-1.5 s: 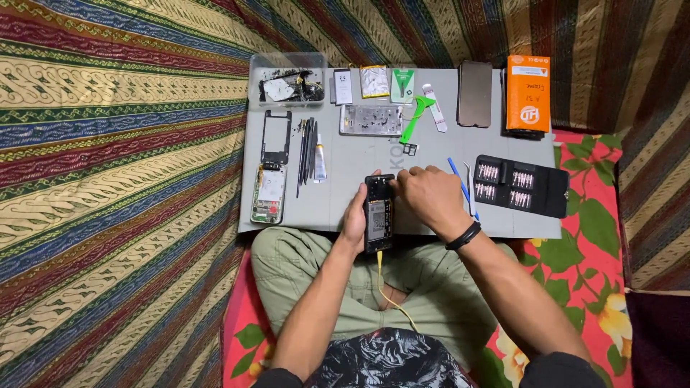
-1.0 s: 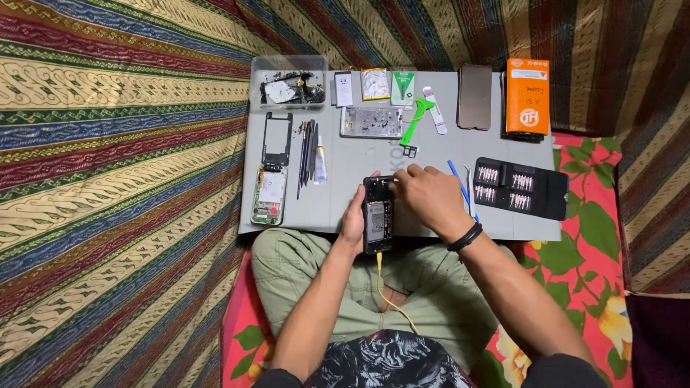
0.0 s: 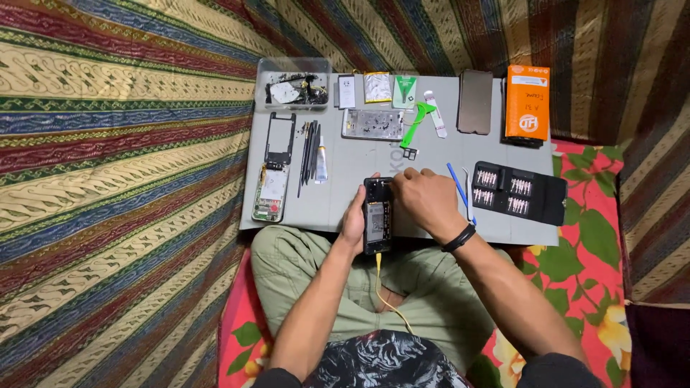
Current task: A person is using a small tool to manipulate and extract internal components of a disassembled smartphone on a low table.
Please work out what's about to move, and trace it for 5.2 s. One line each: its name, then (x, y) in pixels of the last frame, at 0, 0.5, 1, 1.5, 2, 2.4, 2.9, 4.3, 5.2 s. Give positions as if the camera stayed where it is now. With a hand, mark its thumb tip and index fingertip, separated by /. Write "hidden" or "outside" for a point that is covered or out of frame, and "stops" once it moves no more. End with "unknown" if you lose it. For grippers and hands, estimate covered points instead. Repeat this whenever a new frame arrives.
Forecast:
metal tweezers: (467, 194) (467, 194) (467, 194) (468, 189) (472, 195) (473, 197) (496, 170) (409, 202) (404, 201)
left hand: (359, 184)/(378, 175) (362, 180)/(383, 177) (361, 186)/(379, 175) (359, 188)/(378, 178) (361, 189)/(379, 179) (361, 188)/(379, 178) (360, 188)/(378, 178) (360, 187)/(386, 185) (361, 186)/(389, 187)
right hand: (397, 185)/(405, 187) (396, 190)/(403, 184) (403, 187)/(404, 183) (461, 197)/(472, 197) (469, 208)/(480, 203) (471, 208)/(479, 202) (498, 188)/(503, 180) (414, 213)/(414, 204) (409, 212)/(409, 205)

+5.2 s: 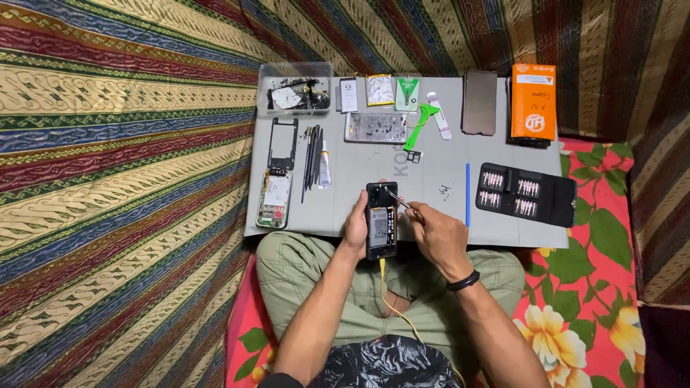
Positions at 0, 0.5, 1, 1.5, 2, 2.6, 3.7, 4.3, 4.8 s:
metal tweezers: (404, 204) (405, 204) (406, 205) (411, 206) (438, 211) (420, 225) (418, 145) (429, 163) (419, 217)
left hand: (360, 188)/(389, 189) (361, 190)/(385, 185) (363, 188)/(390, 185) (360, 188)/(386, 183) (357, 189)/(379, 179) stops
right hand: (410, 214)/(409, 207) (410, 215)/(409, 206) (409, 213)/(410, 209) (412, 211)/(412, 208) (442, 218)/(441, 209) (427, 235)/(425, 225) (414, 144)/(416, 141) (427, 169)/(432, 162) (420, 226)/(417, 215)

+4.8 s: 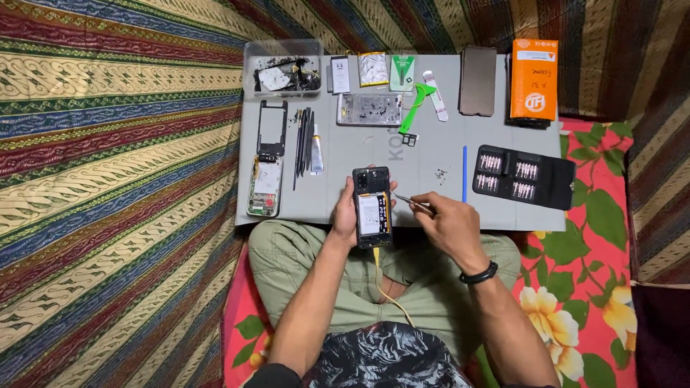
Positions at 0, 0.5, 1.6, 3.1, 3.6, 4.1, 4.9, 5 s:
metal tweezers: (414, 204) (388, 204) (392, 197) (461, 186) (462, 181) (475, 174) hidden hidden
left hand: (346, 174)/(372, 165) (349, 178)/(371, 166) (354, 180)/(370, 167) (350, 176)/(364, 164) (347, 174)/(362, 163) stops
right hand: (415, 212)/(412, 201) (393, 213)/(390, 202) (400, 203)/(401, 203) (460, 194)/(476, 197) (462, 191)/(473, 191) (473, 179)/(486, 183) (377, 197)/(381, 196) (378, 193)/(381, 195)

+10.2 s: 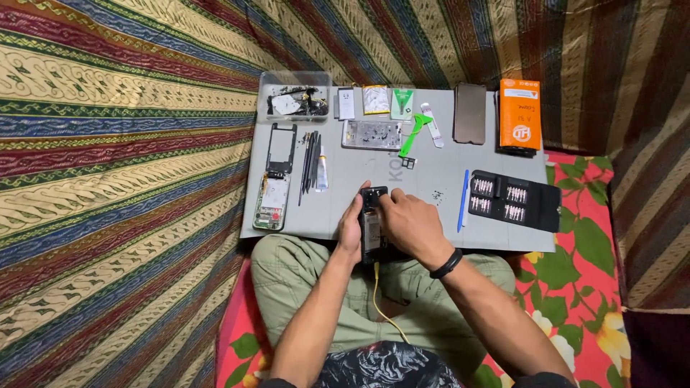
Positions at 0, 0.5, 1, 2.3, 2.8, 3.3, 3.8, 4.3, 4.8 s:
metal tweezers: hidden hidden hidden (472, 202) (475, 193) (404, 223) (391, 225) stops
right hand: (384, 213)/(391, 210) (386, 209)/(387, 207) (386, 209)/(386, 202) (459, 210)/(473, 210) (472, 203)/(478, 191) (412, 233)/(407, 222) (395, 231)/(394, 225) stops

